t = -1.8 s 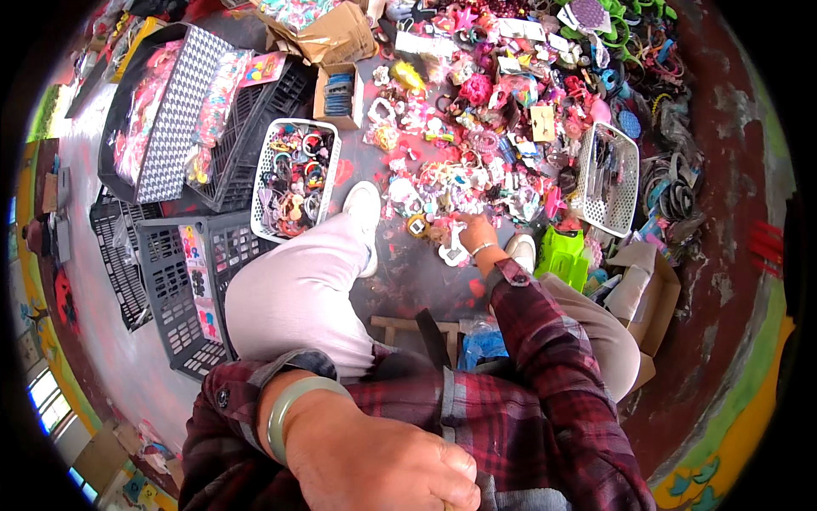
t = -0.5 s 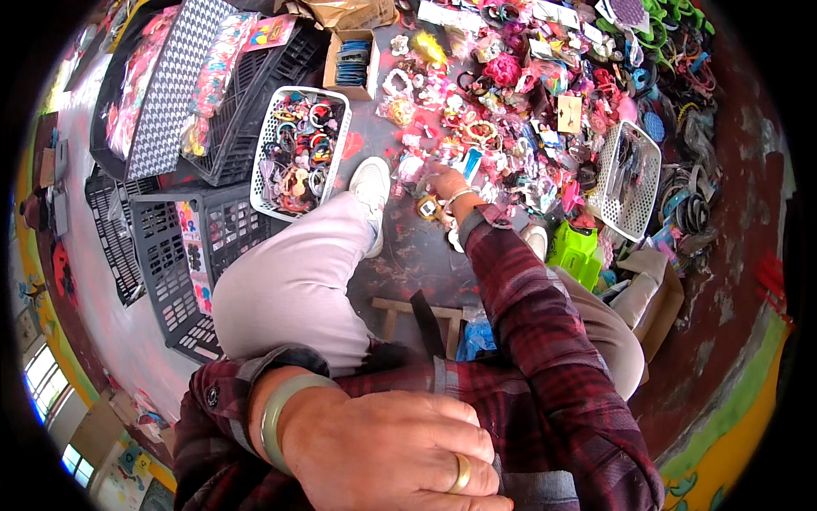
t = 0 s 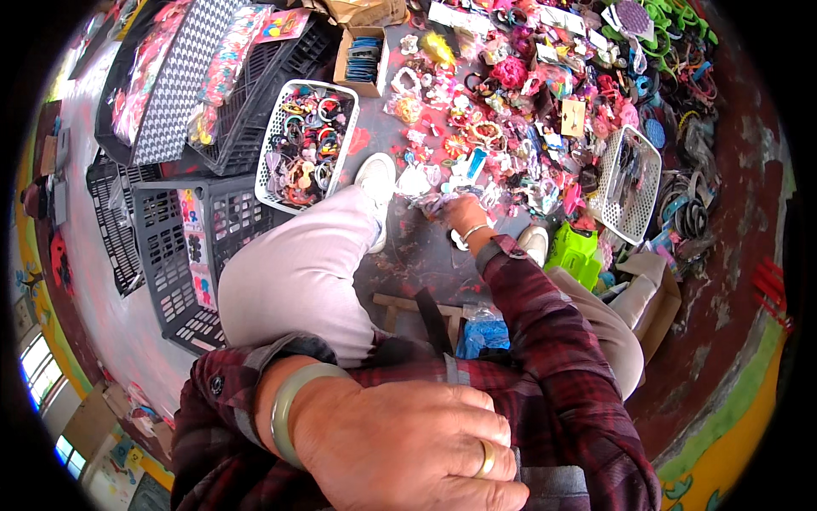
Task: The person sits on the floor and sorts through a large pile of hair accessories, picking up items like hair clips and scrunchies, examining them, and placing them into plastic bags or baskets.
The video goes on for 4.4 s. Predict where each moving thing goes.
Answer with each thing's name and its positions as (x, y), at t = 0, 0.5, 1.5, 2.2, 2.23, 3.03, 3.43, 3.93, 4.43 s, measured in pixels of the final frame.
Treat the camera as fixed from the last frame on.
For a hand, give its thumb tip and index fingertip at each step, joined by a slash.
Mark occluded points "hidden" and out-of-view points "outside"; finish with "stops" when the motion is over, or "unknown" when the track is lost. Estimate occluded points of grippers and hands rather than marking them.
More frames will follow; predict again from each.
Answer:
small magenta hair accessory: hidden hidden hidden (497, 182) (500, 183) (497, 191) (492, 195) (463, 207) hidden
left hand: (478, 510)/(520, 496) (444, 483)/(490, 475) (462, 463)/(496, 440) (514, 508)/(541, 483) (517, 507)/(545, 483) (534, 480)/(565, 454) (539, 483)/(569, 453) (521, 482)/(536, 455) (501, 461)/(512, 434)
right hand: (449, 209)/(449, 209) (418, 170)/(405, 160) (457, 159)/(450, 145) (498, 165)/(485, 145) (501, 165)/(486, 145) (502, 162)/(492, 164) (494, 170)/(481, 166) (458, 199)/(456, 195) (413, 219)/(404, 200)

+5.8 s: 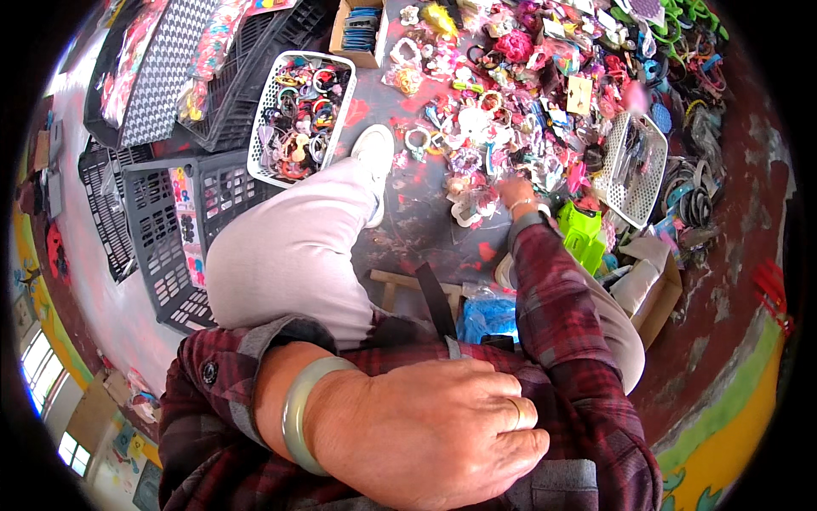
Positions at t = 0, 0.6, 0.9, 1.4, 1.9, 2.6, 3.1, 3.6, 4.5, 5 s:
pink mini-hat hair clip: hidden hidden hidden (467, 174) (476, 196) (479, 172) (449, 159) (448, 160) (464, 156) (461, 180)
left hand: (509, 474)/(519, 450) (529, 454)/(547, 434) (522, 462)/(539, 438) (520, 459)/(549, 425) (526, 456)/(537, 431) (525, 449)/(542, 429) (524, 457)/(537, 430) (526, 451)/(544, 429) (509, 453)/(532, 423) (520, 449)/(540, 425)
right hand: (502, 191)/(504, 190) (487, 191)/(494, 183) (497, 204)/(497, 205) (455, 179)/(474, 169) (475, 188)/(475, 189) (496, 171)/(494, 171) (499, 155)/(472, 156) (492, 157)/(471, 161) (461, 157)/(463, 150) (436, 180)/(440, 173)

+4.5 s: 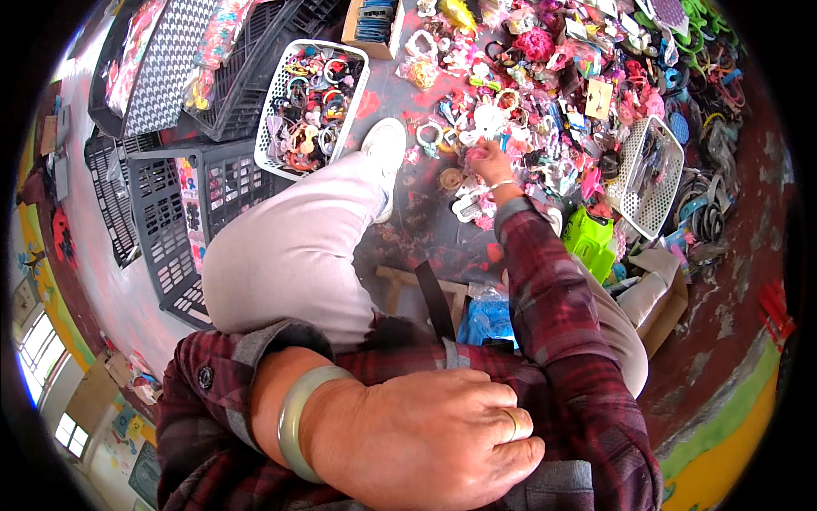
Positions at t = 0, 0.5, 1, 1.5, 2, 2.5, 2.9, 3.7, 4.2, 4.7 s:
pink mini-hat hair clip: (477, 155) (474, 179) (469, 207) (628, 200) (667, 297) (652, 273) (630, 250) (609, 257) (599, 255) (598, 263)
beige mini-hat hair clip: (451, 179) (448, 175) (453, 192) (623, 160) (650, 297) (676, 242) (700, 260) (663, 249) (650, 240) (649, 248)
left hand: (504, 476)/(529, 449) (515, 473)/(537, 452) (510, 479)/(536, 457) (521, 85)/(564, 112) (642, 172)/(667, 234) (654, 199)/(675, 192) (684, 210)/(693, 202) (655, 234)/(651, 205) (641, 231)/(636, 203) (641, 240)/(635, 209)
right hand: (475, 155)/(477, 148) (447, 177)/(452, 170) (458, 187)/(448, 185) (620, 165)/(593, 114) (709, 295)/(697, 260) (665, 315)/(685, 262) (738, 342)/(753, 336) (629, 304)/(636, 305) (626, 295)/(628, 296) (630, 298)/(630, 297)

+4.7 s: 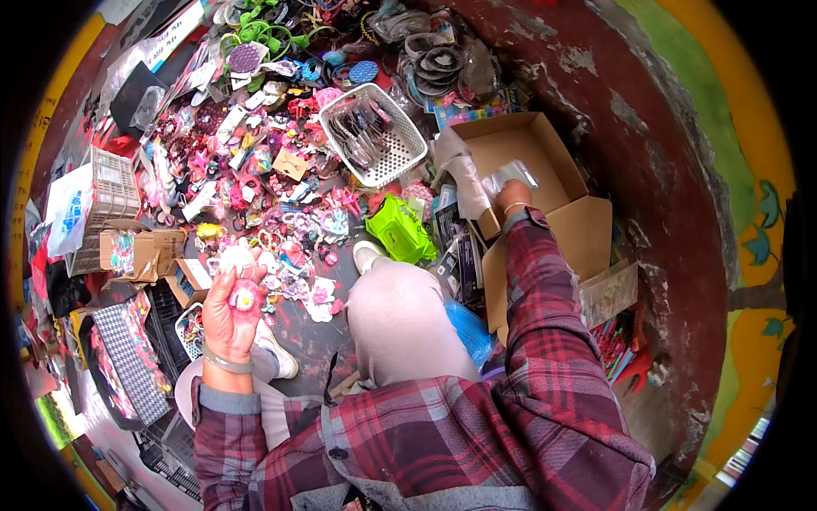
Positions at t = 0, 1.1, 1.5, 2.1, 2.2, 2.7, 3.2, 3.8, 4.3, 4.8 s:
pink mini-hat hair clip: (244, 299) (236, 341) (219, 372) (196, 348) (196, 348) (195, 340) (188, 340) (193, 342) (207, 338) hidden
beige mini-hat hair clip: (237, 261) hidden hidden (190, 326) (190, 326) (187, 321) (180, 320) (186, 323) (200, 318) hidden
small clear plastic bag: (509, 178) (270, 208) (141, 294) (169, 275) (165, 279) (168, 270) (165, 273) (160, 272) (175, 266) (218, 293)
left hand: (229, 268)/(239, 249) (215, 306)/(234, 305) (183, 347)/(209, 296) (155, 315)/(173, 281) (155, 315)/(175, 280) (153, 311)/(172, 280) (147, 315)/(164, 285) (150, 314)/(167, 284) (171, 305)/(195, 288) (228, 304)/(225, 290)
right hand: (502, 191)/(506, 189) (285, 136)/(279, 156) (144, 256)/(137, 253) (184, 242)/(183, 241) (184, 239)/(184, 240) (195, 223)/(195, 227) (199, 232)/(195, 229) (195, 253)/(193, 243) (192, 241)/(198, 236) (231, 289)/(231, 288)

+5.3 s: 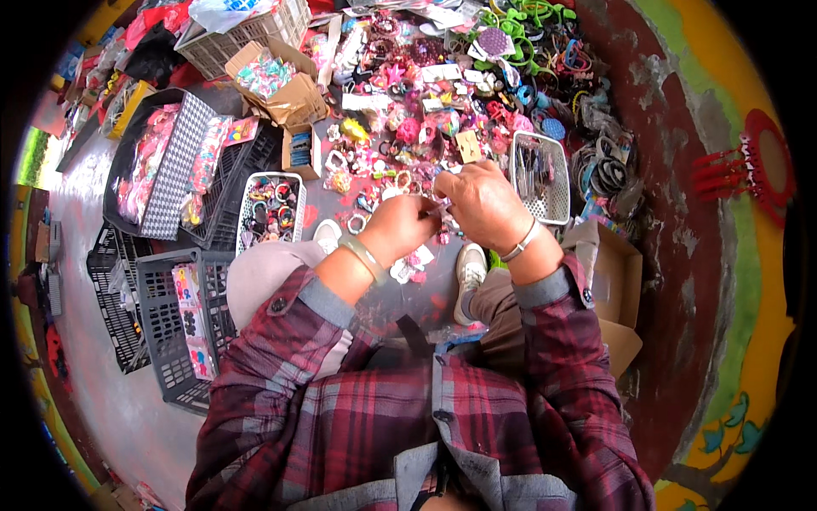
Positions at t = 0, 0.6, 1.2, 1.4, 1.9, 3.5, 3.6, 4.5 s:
pink mini-hat hair clip: hidden (404, 200) (407, 214) hidden hidden (380, 204) (379, 203) (401, 222)
beige mini-hat hair clip: hidden (414, 179) (422, 193) (444, 192) (452, 186) (444, 173) stops
small clear plastic bag: (442, 194) (408, 140) (418, 165) (423, 167) (437, 183) (433, 155) (432, 152) (424, 145)
left hand: (440, 216)/(437, 216) (397, 154)/(415, 153) (406, 164)/(425, 170) (408, 170)/(413, 186) (425, 191)/(421, 201) (395, 147)/(431, 153) (394, 145)/(430, 150) (425, 162)/(442, 168)
right hand: (455, 201)/(449, 194) (439, 179)/(439, 169) (438, 193)/(441, 193) (467, 192)/(467, 187) (473, 178)/(472, 174) (472, 172)/(460, 152) (467, 173)/(455, 158) (466, 152)/(455, 151)

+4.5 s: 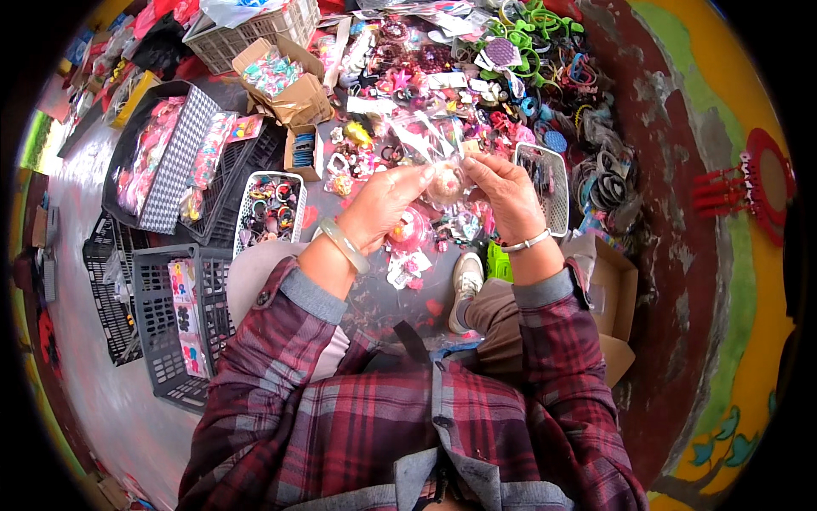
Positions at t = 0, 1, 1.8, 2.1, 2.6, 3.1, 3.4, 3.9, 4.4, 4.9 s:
pink mini-hat hair clip: (405, 229) (406, 224) (443, 197) (506, 165) (484, 172) (479, 194) (475, 210) (470, 211) (465, 202) (459, 173)
beige mini-hat hair clip: (444, 184) (438, 190) (416, 174) (442, 213) (453, 228) (445, 232) (447, 238) (449, 237) (455, 229) (453, 209)
small clear plastic bag: (431, 153) (427, 158) (403, 148) (455, 203) (461, 222) (463, 223) (465, 231) (464, 227) (465, 208) (459, 180)
left hand: (432, 170)/(447, 177) (421, 168)/(439, 168) (404, 151)/(423, 151) (437, 197)/(453, 192) (449, 216)/(465, 206) (448, 217)/(460, 212) (456, 228)/(470, 217) (449, 225)/(465, 214) (439, 192)/(459, 191) (427, 168)/(450, 165)
right hand: (472, 162)/(461, 160) (465, 164)/(461, 158) (464, 190)/(458, 182) (523, 160)/(523, 149) (503, 167)/(503, 159) (501, 187)/(495, 183) (492, 197)/(485, 193) (488, 202)/(486, 197) (492, 169)/(492, 138) (489, 156)/(471, 150)

